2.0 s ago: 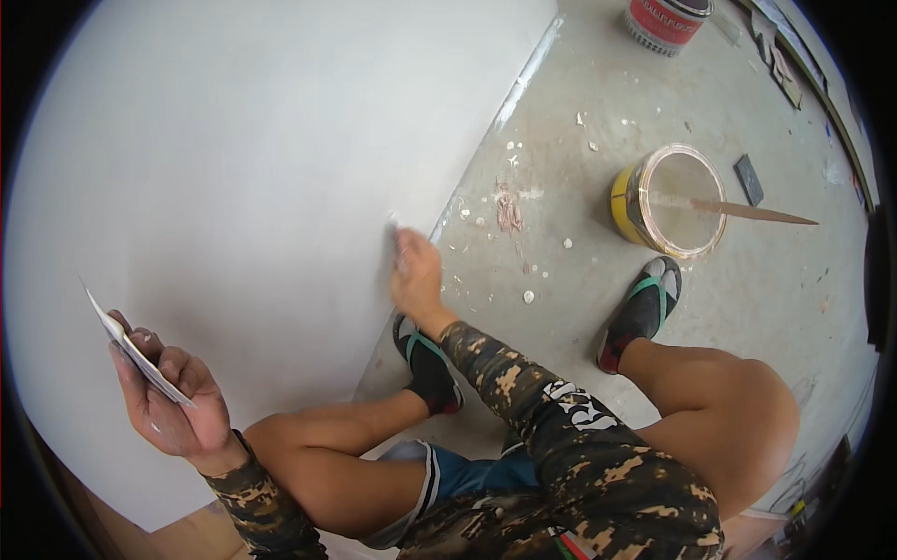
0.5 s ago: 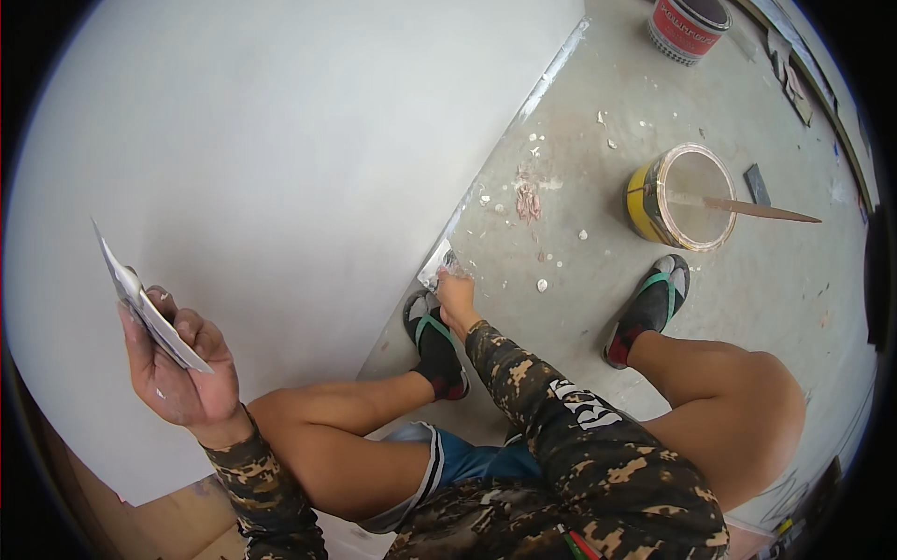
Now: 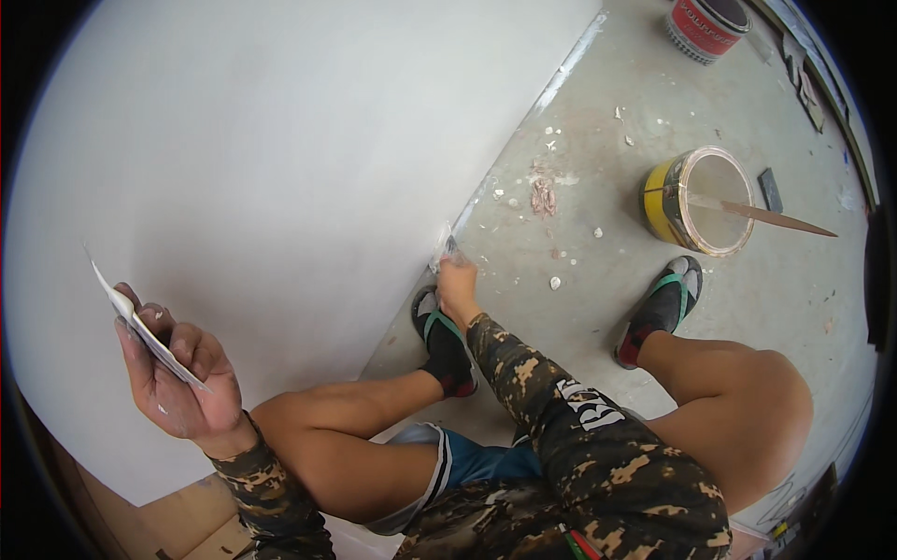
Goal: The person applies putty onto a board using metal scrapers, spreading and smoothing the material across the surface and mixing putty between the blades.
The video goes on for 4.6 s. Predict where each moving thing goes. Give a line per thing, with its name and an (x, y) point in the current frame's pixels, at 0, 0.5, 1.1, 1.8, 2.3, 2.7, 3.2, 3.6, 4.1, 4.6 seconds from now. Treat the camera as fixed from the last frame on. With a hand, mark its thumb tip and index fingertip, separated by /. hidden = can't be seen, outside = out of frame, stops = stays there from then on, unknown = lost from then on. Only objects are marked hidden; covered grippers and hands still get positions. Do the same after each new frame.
wide metal putty scraper: (140, 325) (187, 277) (249, 223) (97, 162) (226, 60) outside outside outside hidden outside
small metal putty scraper: (447, 249) (398, 260) (405, 196) (331, 199) (496, 101) outside outside hidden outside hidden
left hand: (126, 333)/(126, 272) (151, 295)/(169, 237) (189, 224)/(224, 173) (60, 209)/(83, 160) (160, 66)/(209, 9) unknown
right hand: (440, 256)/(443, 250) (398, 273)/(391, 243) (447, 228)/(374, 200) (427, 218)/(321, 224) (548, 137)/(485, 76) (601, 126)/outside outside unknown

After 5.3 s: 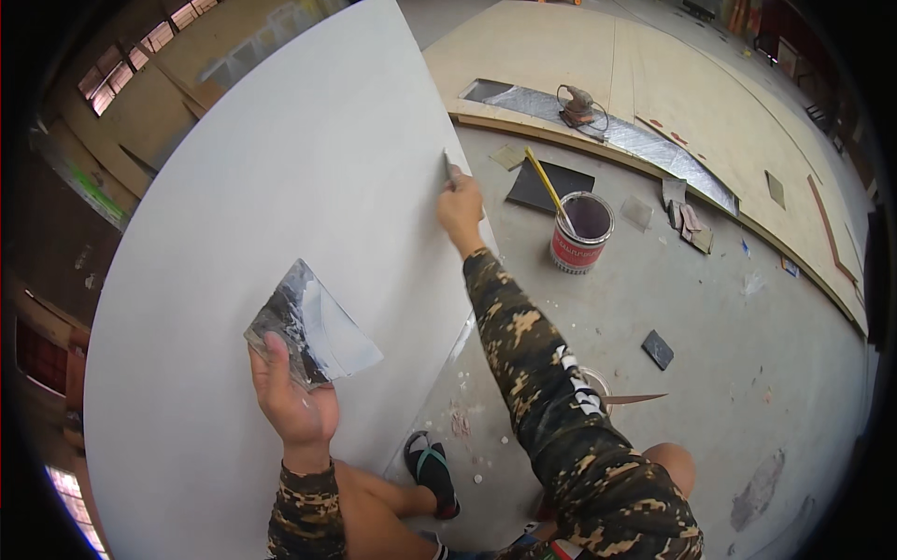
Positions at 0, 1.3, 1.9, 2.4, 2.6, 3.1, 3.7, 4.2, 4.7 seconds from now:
wide metal putty scraper: (310, 329) (318, 332) (316, 329) (310, 332) (309, 335) (291, 340) (297, 345) (276, 362) (297, 341)
small metal putty scraper: (450, 169) (497, 203) (420, 301) (451, 295) (475, 247) (388, 352) (435, 312) (400, 301) (451, 154)
left hand: (269, 336)/(276, 302) (276, 337)/(287, 298) (268, 336)/(279, 296) (263, 338)/(274, 302) (266, 342)/(274, 303) (247, 348)/(258, 309) (253, 353)/(264, 312) (236, 373)/(246, 335) (253, 348)/(264, 308)
right hand: (451, 189)/(451, 171) (491, 204)/(494, 203) (430, 316)/(419, 296) (442, 307)/(444, 286) (469, 245)/(470, 245) (404, 366)/(384, 339) (434, 327)/(436, 304) (409, 320)/(401, 299) (452, 170)/(451, 143)

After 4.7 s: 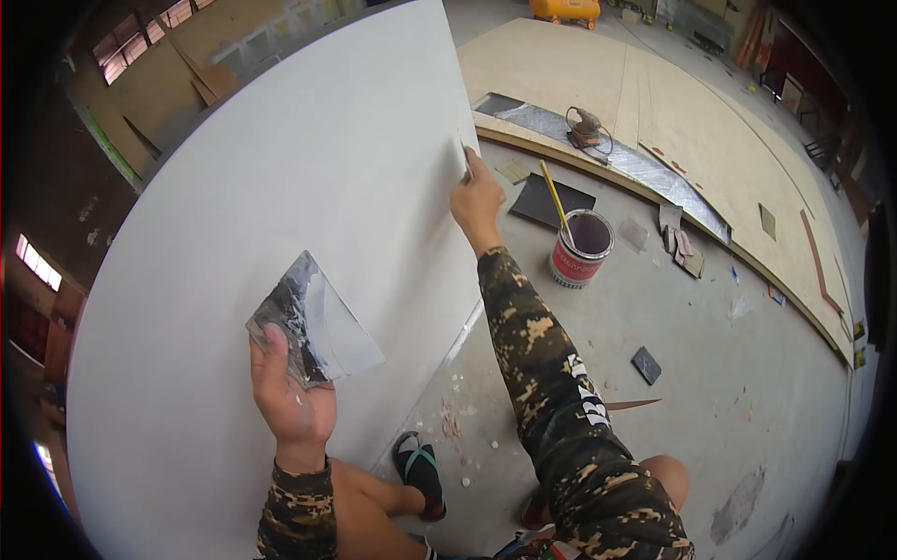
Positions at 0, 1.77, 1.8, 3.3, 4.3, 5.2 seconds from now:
wide metal putty scraper: (313, 323) (309, 326) (300, 331) (292, 311) (350, 341) (373, 366)
small metal putty scraper: (465, 161) (479, 146) (466, 145) (443, 302) (458, 328) (416, 364)
left hand: (268, 326)/(280, 288) (261, 333)/(273, 300) (257, 337)/(269, 303) (251, 315)/(264, 281) (312, 334)/(331, 316) (360, 365)/(355, 353)
right hand: (465, 177)/(466, 151) (476, 161)/(474, 158) (470, 154)/(467, 154) (443, 314)/(443, 298) (457, 348)/(455, 318) (428, 374)/(405, 350)

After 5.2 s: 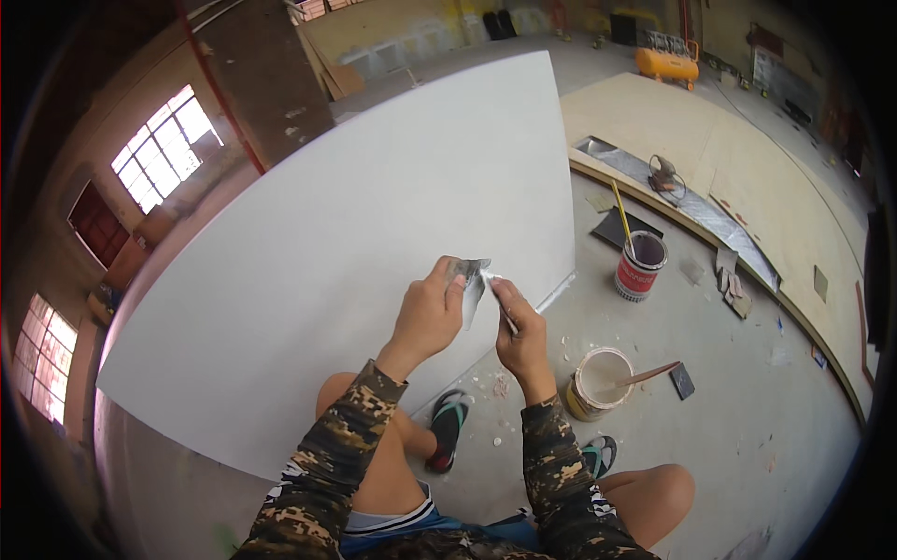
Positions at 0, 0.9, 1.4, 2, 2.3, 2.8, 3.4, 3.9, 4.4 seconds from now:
wide metal putty scraper: (469, 284) (289, 280) (294, 278) (296, 281) (304, 273) (300, 277) (305, 278) (354, 279) (426, 302)
small metal putty scraper: (499, 298) (378, 239) (388, 220) (403, 241) (429, 162) (426, 226) (439, 167) (446, 289) (483, 328)
left hand: (461, 278)/(457, 273) (261, 294)/(264, 278) (267, 294)/(269, 272) (266, 289)/(271, 275) (274, 281)/(277, 261) (267, 283)/(273, 267) (274, 283)/(283, 269) (325, 276)/(337, 265) (404, 291)/(411, 287)
right hand: (505, 312)/(494, 282) (396, 260)/(373, 230) (402, 248)/(380, 214) (415, 265)/(394, 233) (446, 182)/(428, 145) (446, 247)/(422, 218) (455, 187)/(434, 150) (443, 314)/(438, 285) (491, 345)/(486, 322)

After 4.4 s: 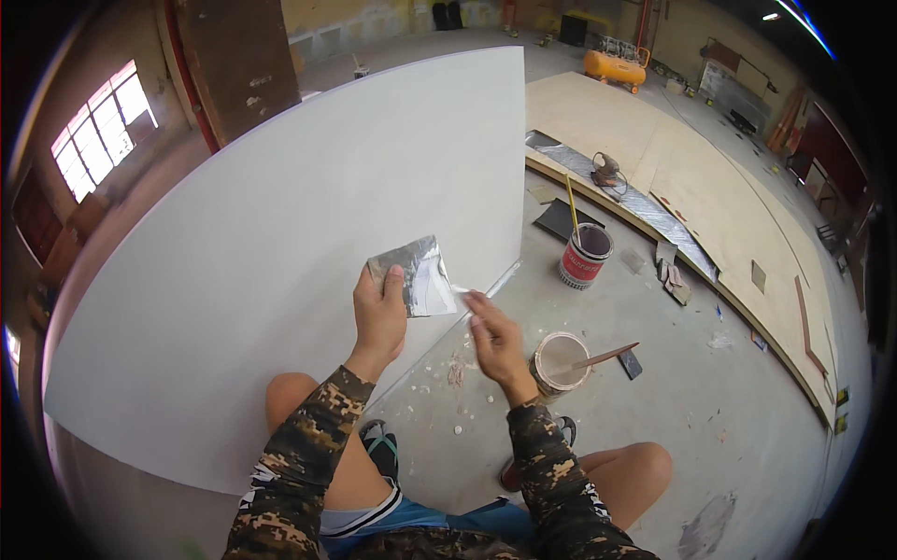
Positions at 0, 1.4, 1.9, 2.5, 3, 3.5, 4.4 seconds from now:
wide metal putty scraper: (415, 277) (424, 290) (452, 300) (422, 303) (429, 305) (447, 337) (459, 363)
small metal putty scraper: (467, 301) (472, 326) (506, 315) (478, 369) (464, 356) (498, 340) (494, 344)
left hand: (395, 266)/(399, 263) (413, 278)/(422, 273) (445, 296)/(443, 278) (414, 292)/(413, 288) (422, 297)/(417, 293) (446, 331)/(443, 325) (449, 351)/(444, 342)
right hand: (475, 317)/(469, 296) (486, 312)/(485, 302) (526, 309)/(532, 315) (471, 365)/(477, 346) (451, 373)/(455, 354) (482, 353)/(489, 336) (493, 343)/(498, 332)

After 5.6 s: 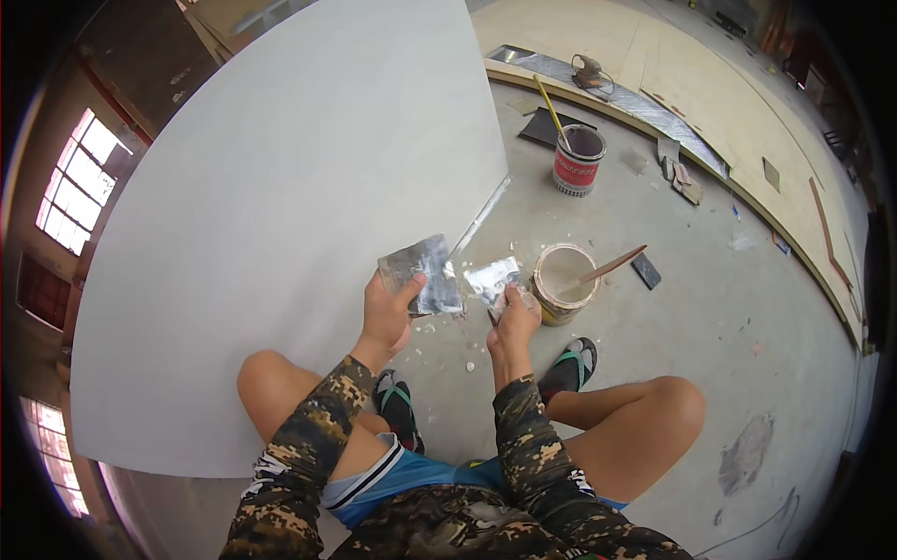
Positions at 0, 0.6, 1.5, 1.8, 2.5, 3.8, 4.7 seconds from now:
small metal putty scraper: (498, 286) (461, 269) (458, 310) (469, 299) (455, 332) (450, 337) (492, 308)
left hand: (427, 280)/(422, 257) (416, 280)/(410, 268) (428, 293)/(427, 291) (432, 288)/(431, 285) (413, 268)/(408, 254) (439, 275)/(427, 250) (419, 274)/(410, 261)
right hand: (515, 282)/(515, 285) (479, 283)/(474, 270) (449, 315)/(452, 311) (456, 303)/(467, 288) (465, 318)/(465, 312) (469, 315)/(475, 315) (497, 310)/(499, 306)

